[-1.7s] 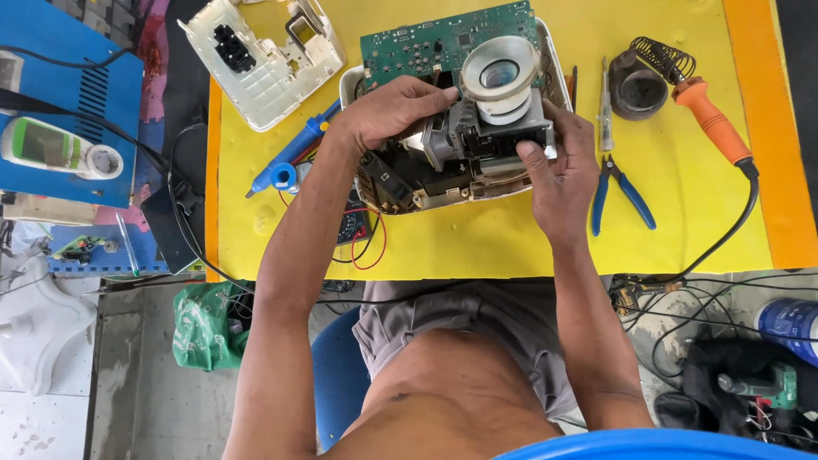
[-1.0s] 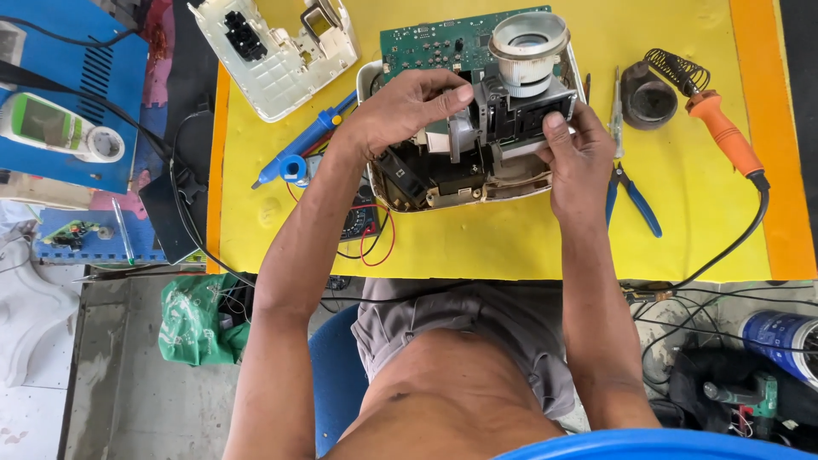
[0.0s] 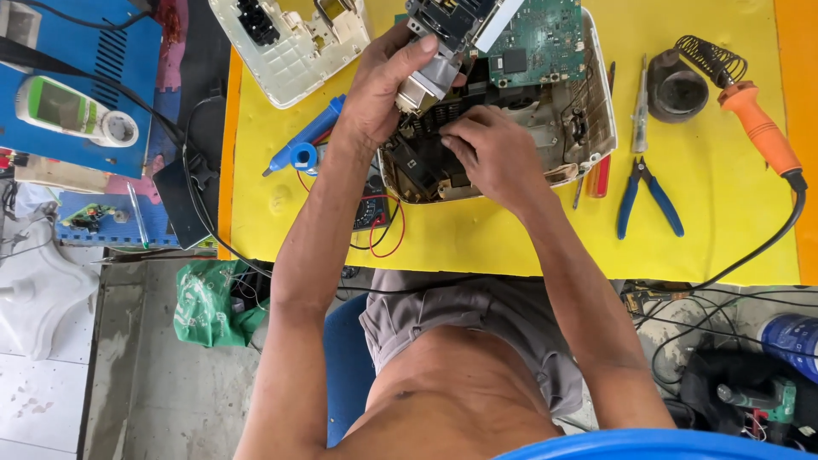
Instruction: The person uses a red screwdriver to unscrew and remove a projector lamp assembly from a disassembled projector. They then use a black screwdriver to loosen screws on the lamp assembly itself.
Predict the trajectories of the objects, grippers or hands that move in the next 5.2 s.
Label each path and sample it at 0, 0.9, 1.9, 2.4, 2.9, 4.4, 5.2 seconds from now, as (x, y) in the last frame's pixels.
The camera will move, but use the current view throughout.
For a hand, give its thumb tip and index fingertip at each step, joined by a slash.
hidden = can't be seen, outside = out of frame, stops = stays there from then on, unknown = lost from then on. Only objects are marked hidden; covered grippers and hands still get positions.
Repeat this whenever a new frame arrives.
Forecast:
projector lens and lamp assembly: (454, 32) (412, 28) (426, 13) (431, 4) (434, 3) (411, 47) (478, 81)
open white projector body with green circuit board: (501, 100) (501, 100) (501, 100) (501, 100) (501, 100) (495, 43) (502, 28)
left hand: (435, 47)/(446, 37) (393, 15)/(421, 31) (406, 19)/(437, 41) (418, 47)/(426, 23) (425, 39)/(429, 25) (360, 76)/(415, 71) (457, 134)/(446, 93)
right hand: (446, 140)/(443, 133) (420, 118)/(409, 125) (421, 118)/(421, 128) (420, 123)/(420, 129) (429, 117)/(418, 129) (588, 19)/(582, 28) (606, 55)/(567, 46)

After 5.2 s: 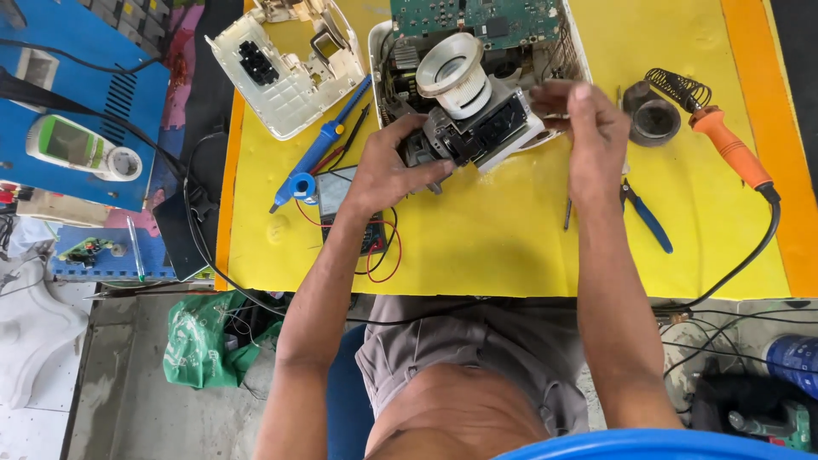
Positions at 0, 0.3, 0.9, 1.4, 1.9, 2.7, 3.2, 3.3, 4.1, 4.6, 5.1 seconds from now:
projector lens and lamp assembly: (468, 115) (483, 114) (481, 110) (467, 91) (456, 92) (499, 127) (508, 114) (504, 117) (514, 117) (511, 123) (504, 127)
left hand: (450, 163)/(439, 127) (457, 160)/(447, 114) (457, 108)/(453, 120) (421, 88)/(449, 116) (405, 99)/(439, 113) (474, 173)/(462, 107) (442, 137)/(442, 107) (437, 136)/(439, 109) (453, 163)/(444, 110) (490, 189)/(464, 131) (453, 126)/(473, 143)
right hand: (582, 90)/(547, 84) (519, 131)/(522, 97) (543, 131)/(516, 139) (519, 145)/(529, 120) (544, 139)/(529, 138) (531, 151)/(533, 129) (548, 146)/(537, 134) (547, 148)/(536, 137) (561, 140)/(540, 125) (558, 130)/(522, 131) (562, 108)/(529, 114)

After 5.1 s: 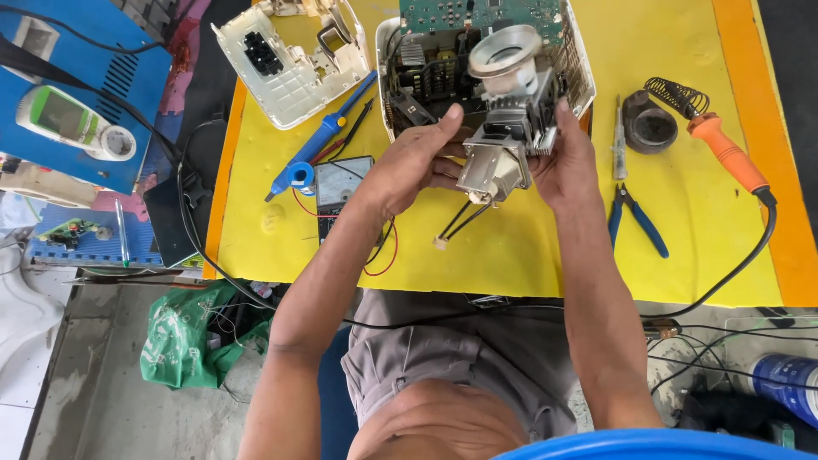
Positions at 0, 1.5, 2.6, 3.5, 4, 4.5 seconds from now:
projector lens and lamp assembly: (507, 121) (403, 75) stops
red-handled screwdriver with dark shaft: hidden (501, 203) (493, 188) (505, 167) (502, 168) (495, 171)
left hand: (458, 114)/(476, 137) (418, 79)/(442, 75) (432, 87)/(438, 86) (435, 85)/(424, 103) (431, 90)/(432, 98) (428, 84)/(437, 80)
right hand: (565, 106)/(531, 113) (510, 219)/(518, 198) (498, 204)/(491, 184) (504, 181)/(508, 163) (506, 173)/(505, 166) (491, 186)/(493, 158)

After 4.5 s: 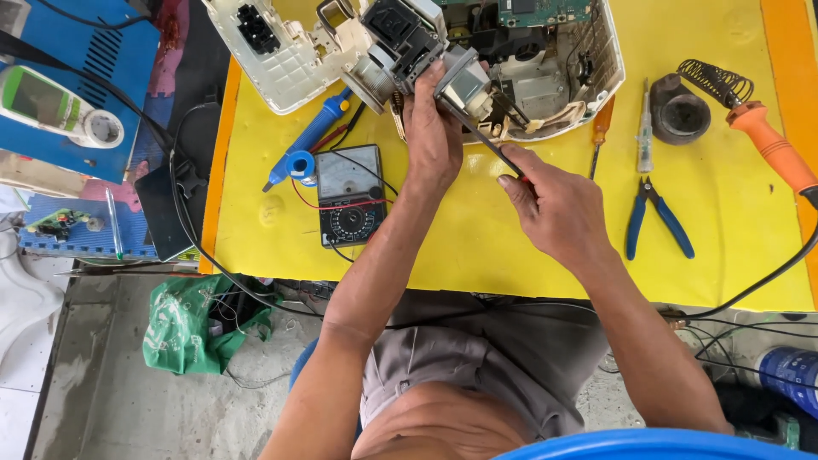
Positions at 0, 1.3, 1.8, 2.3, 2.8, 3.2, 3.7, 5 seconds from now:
projector lens and lamp assembly: (412, 54) (410, 58) (406, 62) (408, 65) (420, 64) (422, 70) (421, 71) (421, 86)
red-handled screwdriver with dark shaft: (509, 162) (512, 157) (508, 154) (511, 156) (522, 164) (527, 162) (529, 162) (577, 148)
left hand: (438, 65)/(448, 61) (451, 65)/(452, 68) (452, 63)/(441, 82) (457, 85)/(468, 59) (463, 88)/(471, 60) (466, 91)/(472, 62) (462, 89)/(467, 61) (459, 103)/(446, 122)
right hand: (505, 180)/(508, 149) (507, 158)/(512, 153) (495, 153)/(514, 155) (500, 152)/(515, 154) (500, 150)/(515, 157) (496, 148)/(507, 149) (487, 148)/(513, 144) (550, 133)/(569, 138)

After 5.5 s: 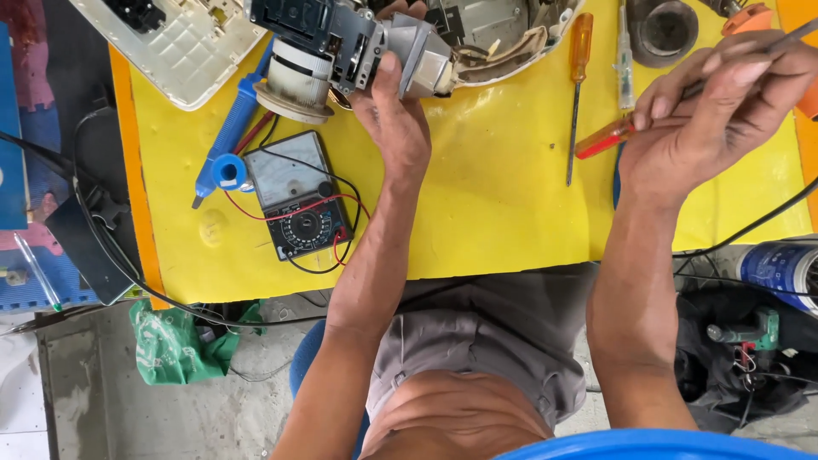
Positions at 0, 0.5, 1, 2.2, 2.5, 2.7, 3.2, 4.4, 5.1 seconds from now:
projector lens and lamp assembly: (348, 45) (300, 33) (311, 42) (289, 14) (295, 8) (309, 9) (302, 16) (310, 27) (314, 30)
red-handled screwdriver with dark shaft: (690, 92) (528, 141) (581, 89) (472, 155) (471, 155) (474, 155) (489, 140) stops
left hand: (390, 64)/(382, 56) (321, 81)/(363, 32) (335, 83)/(381, 34) (339, 80)/(366, 25) (346, 69)/(368, 13) (349, 67)/(377, 16) (356, 65)/(382, 20) (370, 72)/(391, 37) (380, 70)/(395, 36)
right hand: (732, 73)/(723, 84) (539, 113)/(532, 112) (553, 123)/(560, 54) (495, 172)/(464, 151) (484, 181)/(466, 149) (476, 176)/(474, 142) (477, 152)/(484, 128) (490, 138)/(490, 139) (464, 131)/(491, 134)

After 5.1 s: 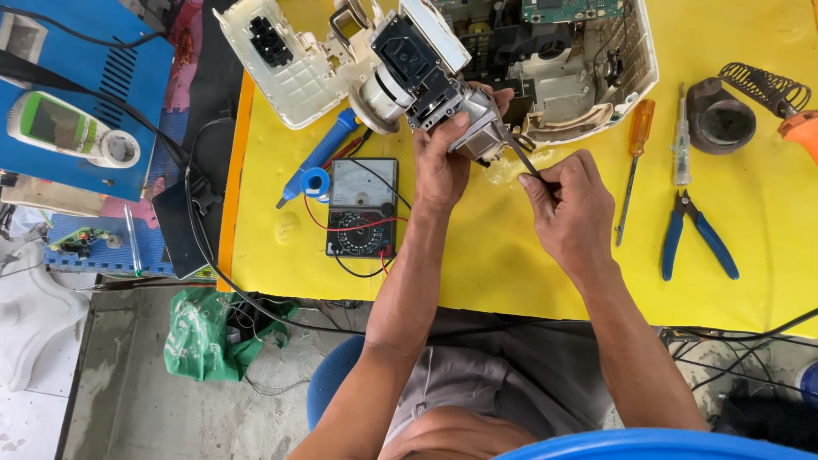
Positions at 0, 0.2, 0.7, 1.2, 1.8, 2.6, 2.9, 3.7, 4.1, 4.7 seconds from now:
projector lens and lamp assembly: (424, 79) (423, 80) (426, 80) (422, 83) (423, 82) (426, 102) (422, 111) (423, 93) (433, 94) (437, 87)
red-handled screwdriver with dark shaft: (550, 189) (549, 182) (544, 175) (545, 172) (546, 173) (596, 171) (560, 242) (465, 275) (603, 201) (591, 202)
left hand: (470, 115)/(486, 92) (466, 116)/(481, 95) (471, 117)/(484, 96) (468, 117)/(478, 93) (470, 116)/(481, 94) (463, 122)/(476, 94) (457, 122)/(478, 96) (433, 108)/(473, 92) (459, 125)/(482, 100) (450, 138)/(489, 101)
right hand: (525, 177)/(549, 184) (525, 174)/(544, 172) (521, 163)/(536, 166) (512, 161)/(543, 161) (512, 159)/(542, 161) (588, 151)/(593, 165) (538, 229)/(539, 226) (448, 260)/(445, 269) (571, 178)/(582, 182) (573, 200)/(570, 213)

